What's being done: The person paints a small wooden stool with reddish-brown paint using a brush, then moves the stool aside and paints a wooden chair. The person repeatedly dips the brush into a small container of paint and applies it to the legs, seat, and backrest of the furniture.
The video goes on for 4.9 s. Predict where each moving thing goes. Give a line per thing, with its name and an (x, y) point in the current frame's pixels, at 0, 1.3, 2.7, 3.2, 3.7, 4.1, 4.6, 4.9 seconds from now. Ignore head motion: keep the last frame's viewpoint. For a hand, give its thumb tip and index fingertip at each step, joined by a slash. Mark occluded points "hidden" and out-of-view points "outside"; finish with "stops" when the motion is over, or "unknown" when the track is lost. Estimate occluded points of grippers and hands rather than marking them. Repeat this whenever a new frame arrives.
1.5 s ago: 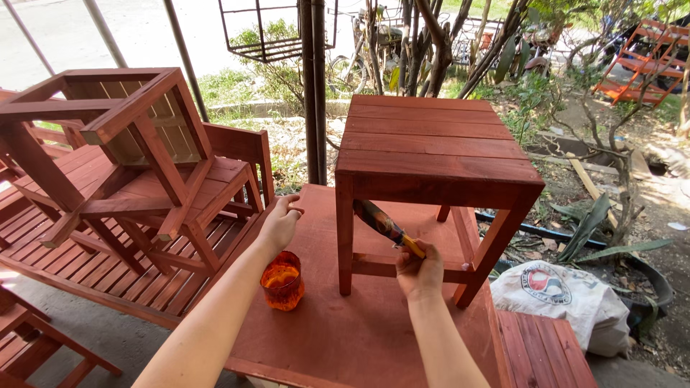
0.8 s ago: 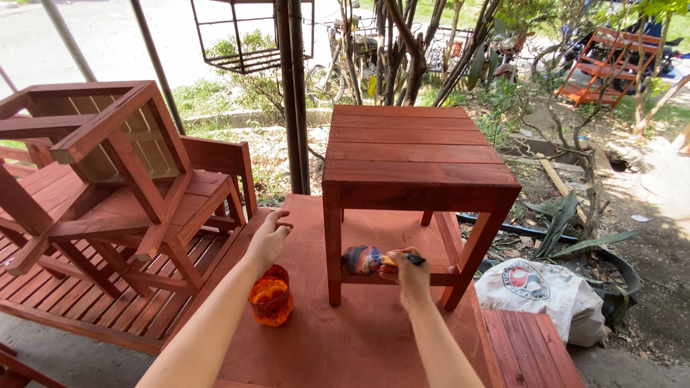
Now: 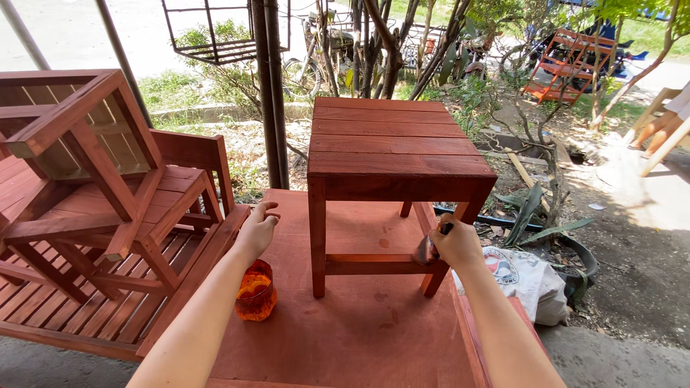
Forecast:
paintbrush with yellow and black handle: (431, 244) (412, 231) (433, 244) (404, 250) (421, 239) (420, 247) (433, 216) (427, 220)
left hand: (274, 216)/(276, 204) (290, 209)/(295, 197) (281, 211)/(286, 198) (273, 217)/(279, 204) (265, 218)/(270, 206) (267, 219)/(273, 206) (268, 206)/(274, 193) (272, 204)/(279, 194)
right hand: (436, 230)/(440, 230) (391, 248)/(392, 244) (404, 260)/(405, 259) (384, 266)/(385, 256) (401, 248)/(400, 236) (400, 256)/(404, 246) (411, 229)/(407, 220) (404, 244)/(407, 244)

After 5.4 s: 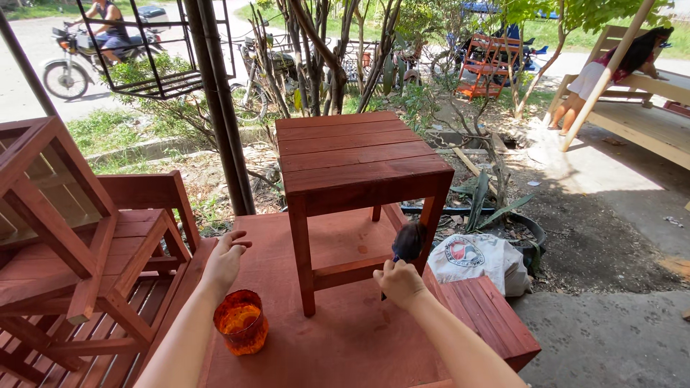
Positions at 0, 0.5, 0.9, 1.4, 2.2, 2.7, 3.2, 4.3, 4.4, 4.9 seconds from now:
paintbrush with yellow and black handle: (402, 252) (403, 256) (415, 251) (425, 241) (328, 280) (390, 266) (437, 277) (338, 300) (356, 295) (439, 295)
left hand: (241, 246)/(244, 232) (244, 245)/(249, 232) (248, 248)/(253, 235) (257, 247)/(260, 235) (244, 251)/(247, 238) (239, 257)/(243, 244) (256, 254)/(259, 241) (246, 263)/(249, 251) stops
right hand: (389, 278)/(388, 275) (397, 259)/(401, 255) (414, 259)/(422, 257) (426, 247)/(432, 245) (325, 288)/(331, 288) (401, 265)/(402, 263) (447, 277)/(445, 281) (345, 324)/(341, 315) (364, 315)/(362, 307) (436, 306)/(437, 303)

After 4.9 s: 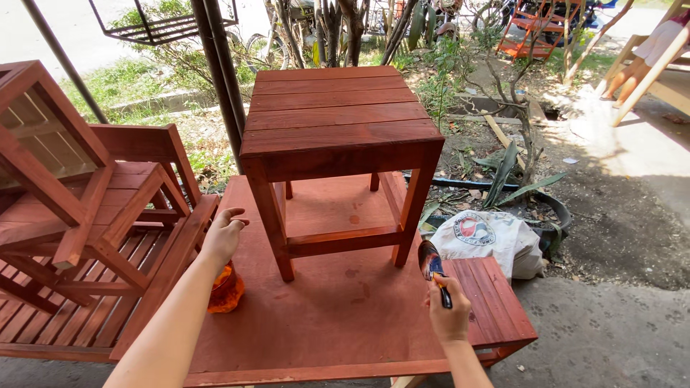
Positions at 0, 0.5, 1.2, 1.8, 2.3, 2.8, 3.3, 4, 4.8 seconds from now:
paintbrush with yellow and black handle: (436, 272) (328, 281) (383, 266) (357, 269) (317, 273) (322, 274) (319, 273) (440, 260) (283, 281)
left hand: (240, 221)/(243, 210) (226, 224)/(232, 211) (234, 218)/(241, 207) (231, 221)/(237, 209) (216, 222)/(221, 210) (220, 223)/(227, 211) (221, 222)/(227, 211) (237, 222)/(242, 209) (214, 225)/(221, 214)
right hand: (431, 282)/(432, 279) (320, 294)/(323, 290) (386, 281)/(386, 277) (349, 280)/(352, 280) (319, 293)/(320, 291) (326, 291)/(328, 287) (320, 290)/(322, 285) (438, 271)/(441, 269) (281, 301)/(285, 298)

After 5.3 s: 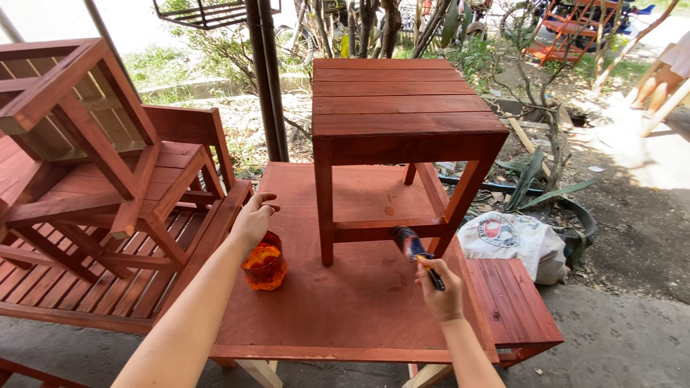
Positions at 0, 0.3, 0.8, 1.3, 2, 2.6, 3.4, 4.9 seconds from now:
paintbrush with yellow and black handle: (416, 252) (474, 255) (369, 262) (353, 274) (358, 232) (374, 161) (359, 222) (367, 212)
left hand: (270, 208)/(275, 197) (277, 209)/(282, 197) (268, 207)/(274, 195) (257, 216)/(263, 206) (270, 202)/(278, 192) (269, 174)/(276, 163) (270, 192)/(278, 182) (270, 192)/(279, 182)
right hand: (418, 267)/(419, 263) (469, 264)/(471, 263) (376, 265)/(375, 264) (365, 270)/(366, 272) (373, 236)/(375, 233) (416, 169)/(389, 184) (365, 247)/(365, 247) (372, 245)/(381, 245)

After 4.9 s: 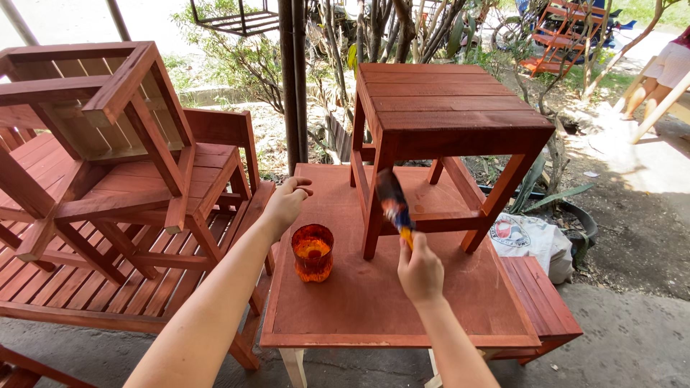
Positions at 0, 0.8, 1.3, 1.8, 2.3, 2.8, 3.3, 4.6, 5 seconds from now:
paintbrush with yellow and black handle: (397, 210) (388, 232) (405, 214) (405, 224) (394, 258) (419, 192) (397, 253) (396, 195) (432, 126)
left hand: (302, 192)/(309, 183) (302, 192)/(309, 183) (301, 193)/(308, 184) (307, 193)/(314, 184) (306, 193)/(313, 186) (315, 189)/(321, 180) (312, 191)/(318, 183) (313, 169)/(319, 163) (314, 163)/(322, 156)
right hand: (403, 241)/(410, 242) (397, 264)/(403, 264) (417, 248)/(422, 246) (421, 249)/(427, 256) (405, 277)/(411, 274) (430, 223)/(436, 223) (410, 270)/(416, 270) (413, 204)/(410, 203) (447, 152)/(445, 156)

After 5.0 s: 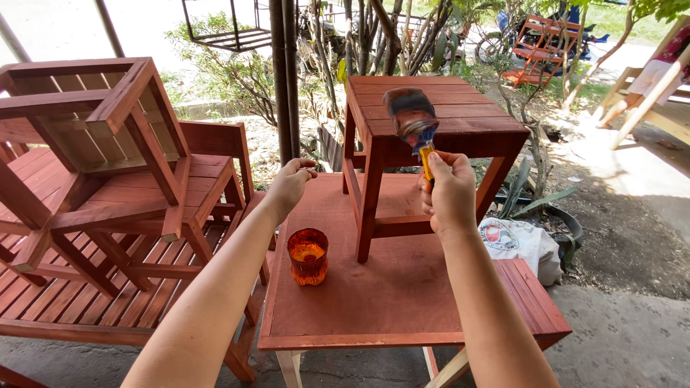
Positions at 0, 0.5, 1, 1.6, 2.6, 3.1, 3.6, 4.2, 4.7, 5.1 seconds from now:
paintbrush with yellow and black handle: (418, 134) (389, 206) (403, 183) (385, 236) (375, 281) (384, 220) (408, 142) (341, 225) (479, 198) (503, 177)
left hand: (307, 171)/(314, 165) (301, 189)/(307, 183) (307, 188)/(314, 181) (301, 199)/(307, 191) (297, 213)/(303, 206) (304, 192)/(310, 186) (296, 181)/(303, 174) (286, 209)/(291, 202) (345, 166)/(356, 169) (331, 139)/(355, 149)
right hand: (433, 158)/(432, 161) (398, 231)/(398, 236) (416, 210)/(415, 218) (396, 259)/(397, 263) (384, 287)/(382, 290) (400, 227)/(396, 230) (424, 163)/(422, 164) (359, 240)/(357, 236) (457, 224)/(461, 224) (470, 191)/(485, 181)

